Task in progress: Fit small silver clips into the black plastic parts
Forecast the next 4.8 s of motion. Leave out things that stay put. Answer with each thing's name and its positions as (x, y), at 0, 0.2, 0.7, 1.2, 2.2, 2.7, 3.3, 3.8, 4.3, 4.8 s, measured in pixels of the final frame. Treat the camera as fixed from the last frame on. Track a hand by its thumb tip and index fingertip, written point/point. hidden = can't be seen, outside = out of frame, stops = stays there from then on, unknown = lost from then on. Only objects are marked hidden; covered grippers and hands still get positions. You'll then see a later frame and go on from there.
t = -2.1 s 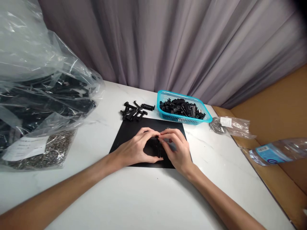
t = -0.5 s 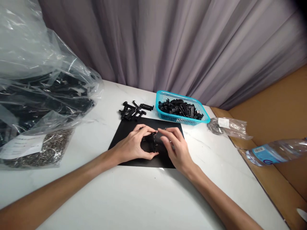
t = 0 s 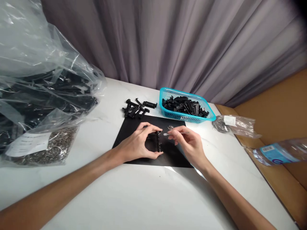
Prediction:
black plastic part: (158, 142) (159, 142) (160, 143) (158, 142) (158, 140) (157, 137) (158, 139) (155, 134) (153, 130) (156, 132)
thin metal tool: (172, 134) (174, 133) (172, 134) hidden hidden (165, 148) (166, 146) (161, 139) (163, 142) (166, 143)
left hand: (159, 153)/(162, 132) (159, 153)/(162, 132) (159, 152)/(163, 133) (159, 152)/(163, 133) (158, 151)/(163, 130) (161, 150)/(161, 126) (161, 153)/(161, 128) (156, 145)/(158, 123) (155, 137)/(154, 121) (160, 143)/(157, 122)
right hand: (173, 132)/(169, 135) (172, 132)/(168, 133) (170, 133)/(166, 134) (167, 135)/(161, 136) (175, 134)/(168, 138) (165, 143)/(164, 145) (166, 144)/(163, 146) (161, 140)/(158, 143) (164, 141)/(160, 143) (166, 141)/(162, 141)

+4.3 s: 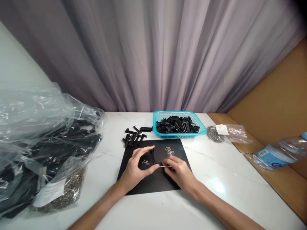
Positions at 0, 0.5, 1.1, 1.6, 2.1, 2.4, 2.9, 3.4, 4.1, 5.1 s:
black plastic part: (153, 157) (155, 160) (156, 159) (158, 160) (159, 163) (159, 163) (160, 165) (156, 160) (158, 161) (156, 156)
left hand: (156, 164)/(153, 148) (160, 169)/(155, 150) (160, 170)/(156, 152) (162, 174)/(157, 151) (162, 175)/(158, 155) (162, 175)/(160, 157) (163, 177)/(161, 157) (160, 167)/(157, 151) (161, 172)/(159, 150) (160, 166)/(156, 146)
right hand: (165, 164)/(162, 167) (166, 166)/(162, 166) (167, 169)/(166, 174) (167, 158)/(169, 162) (167, 158)/(168, 162) (167, 160)/(168, 164) (168, 159)/(168, 163) (168, 167)/(158, 167) (167, 166)/(157, 152) (169, 166)/(160, 151)

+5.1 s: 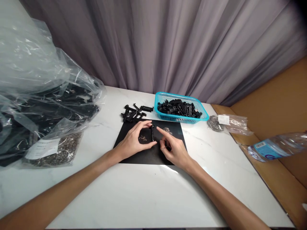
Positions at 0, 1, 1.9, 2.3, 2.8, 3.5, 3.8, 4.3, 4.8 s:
left hand: (154, 142)/(153, 122) (155, 139)/(153, 122) (153, 139)/(153, 123) (154, 140)/(151, 123) (154, 140)/(148, 122) (155, 139)/(152, 124) (156, 140)/(153, 124) (152, 132)/(150, 125) (151, 132)/(152, 124)
right hand: (163, 144)/(157, 128) (162, 141)/(156, 137) (159, 140)/(155, 141) (159, 139)/(155, 141) (159, 141)/(153, 139) (156, 140)/(153, 140) (157, 140)/(155, 140) (161, 134)/(159, 134) (165, 130)/(161, 131)

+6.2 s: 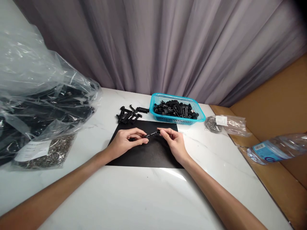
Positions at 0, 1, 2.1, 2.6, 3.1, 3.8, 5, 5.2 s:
black plastic part: (153, 134) (151, 134) (148, 139) (149, 141) (148, 140) stops
left hand: (148, 140)/(146, 137) (146, 140)/(145, 135) (144, 146)/(153, 131) (145, 147)/(154, 132) (145, 147)/(154, 131) (147, 147)/(149, 127) (146, 148)/(144, 131) (148, 148)/(147, 130)
right hand: (161, 131)/(157, 130) (160, 132)/(155, 131) (157, 135)/(155, 132) (158, 134)/(158, 135) (158, 135)/(154, 133) (157, 136)/(153, 134) (147, 148)/(147, 147) (148, 146)/(147, 149)

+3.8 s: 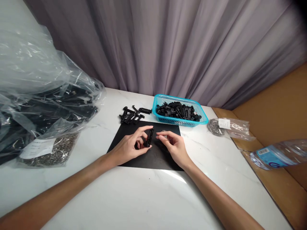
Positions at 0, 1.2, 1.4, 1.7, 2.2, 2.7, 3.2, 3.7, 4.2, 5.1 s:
left hand: (150, 147)/(152, 127) (148, 148)/(147, 131) (150, 148)/(150, 131) (150, 148)/(150, 132) (153, 151)/(151, 132) (153, 151)/(152, 133) (151, 145)/(151, 129) (150, 146)/(151, 129) (152, 152)/(153, 132) (151, 150)/(150, 133)
right hand: (159, 136)/(156, 134) (150, 149)/(149, 148) (151, 147)/(149, 149) (151, 147)/(150, 149) (158, 140)/(152, 141) (158, 141)/(151, 135) (157, 145)/(149, 147) (156, 146)/(150, 147) (158, 146)/(153, 135) (159, 138)/(155, 138)

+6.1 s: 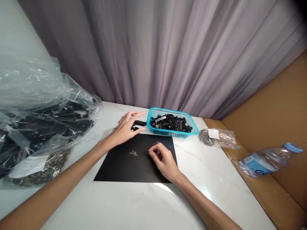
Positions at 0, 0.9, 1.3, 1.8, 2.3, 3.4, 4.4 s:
black plastic part: hidden (143, 146) (147, 148) (147, 147) (151, 152) (151, 154) (150, 157)
left hand: (144, 127)/(145, 113) (138, 145)/(143, 145) (146, 149)/(143, 145) (147, 149)/(144, 145) (149, 160)/(150, 153) (152, 170)/(154, 150) (154, 172)/(152, 150)
right hand: (151, 151)/(150, 153) (156, 147)/(155, 148) (155, 149)/(155, 149) (154, 150)/(153, 150) (156, 148)/(155, 148) (156, 149)/(156, 149) (155, 150)/(155, 151)

